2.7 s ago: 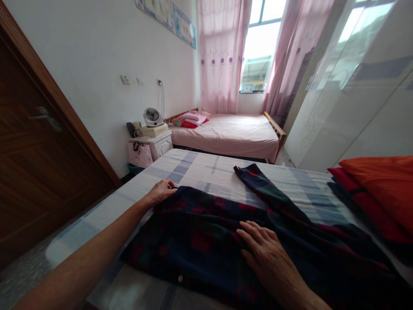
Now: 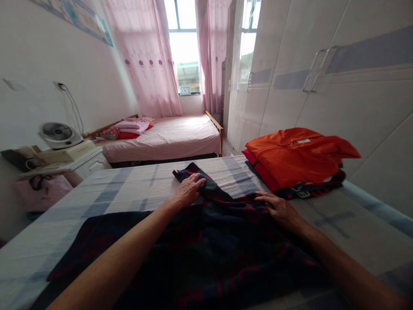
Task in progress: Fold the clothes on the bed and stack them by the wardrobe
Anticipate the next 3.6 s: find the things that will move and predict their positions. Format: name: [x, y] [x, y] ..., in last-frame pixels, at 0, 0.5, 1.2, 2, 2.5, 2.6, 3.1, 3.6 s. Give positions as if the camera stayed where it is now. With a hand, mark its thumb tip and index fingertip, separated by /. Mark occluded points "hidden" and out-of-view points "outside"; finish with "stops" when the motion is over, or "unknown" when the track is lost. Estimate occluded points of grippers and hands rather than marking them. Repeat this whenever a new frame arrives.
dark navy and red plaid shirt: [200, 245] [199, 247] [179, 265] [183, 267] [182, 265] [184, 264] [192, 261] [196, 259]
left hand: [199, 193]/[207, 182] [180, 190]/[184, 193] [158, 223]/[161, 219] [92, 255]/[102, 245] [91, 233]/[93, 220] [96, 235]/[97, 229] [83, 266]/[89, 245] [91, 269]/[101, 250]
right hand: [267, 205]/[254, 201] [265, 205]/[254, 201] [271, 214]/[247, 206] [251, 202]/[249, 204] [247, 195]/[247, 201] [247, 196]/[247, 201] [248, 200]/[247, 201] [249, 200]/[247, 201]

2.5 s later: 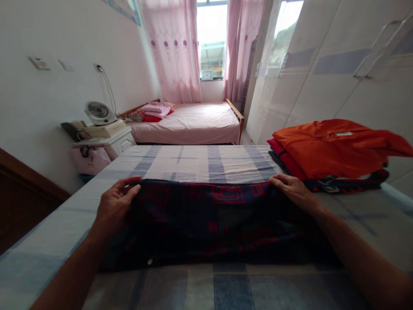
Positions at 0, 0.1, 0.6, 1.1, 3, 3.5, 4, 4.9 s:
dark navy and red plaid shirt: [210, 224] [210, 224] [217, 223] [219, 223] [227, 222] [225, 222] [158, 216] [159, 218]
left hand: [143, 186]/[141, 179] [145, 190]/[142, 187] [140, 207]/[140, 196] [142, 213]/[146, 203] [234, 231]/[225, 206] [232, 229]/[226, 207] [155, 215]/[179, 204] [115, 242]/[120, 241]
right hand: [271, 179]/[269, 186] [271, 181]/[269, 186] [271, 184]/[268, 186] [271, 184]/[268, 186] [299, 205]/[301, 214] [293, 203]/[291, 206] [105, 147]/[133, 154] [174, 191]/[181, 189]

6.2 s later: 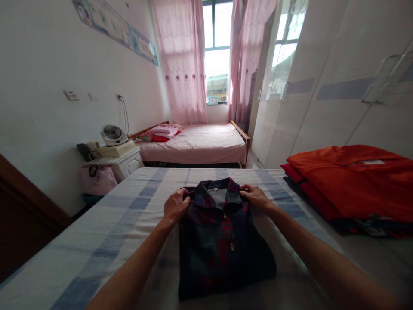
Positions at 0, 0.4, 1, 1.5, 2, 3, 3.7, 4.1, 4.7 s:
dark navy and red plaid shirt: [223, 235] [222, 237] [219, 233] [212, 235] [214, 232] [214, 231] [213, 231] [216, 231] [216, 231]
left hand: [189, 196]/[189, 196] [187, 201]/[186, 190] [206, 233]/[208, 217] [207, 233]/[208, 217] [180, 228]/[182, 230] [183, 238]/[185, 240] [173, 240]/[174, 241] [198, 253]/[196, 225] [234, 281]/[239, 246]
right hand: [239, 191]/[239, 187] [238, 184]/[238, 181] [254, 213]/[255, 222] [237, 238]/[230, 215] [231, 248]/[224, 226] unknown

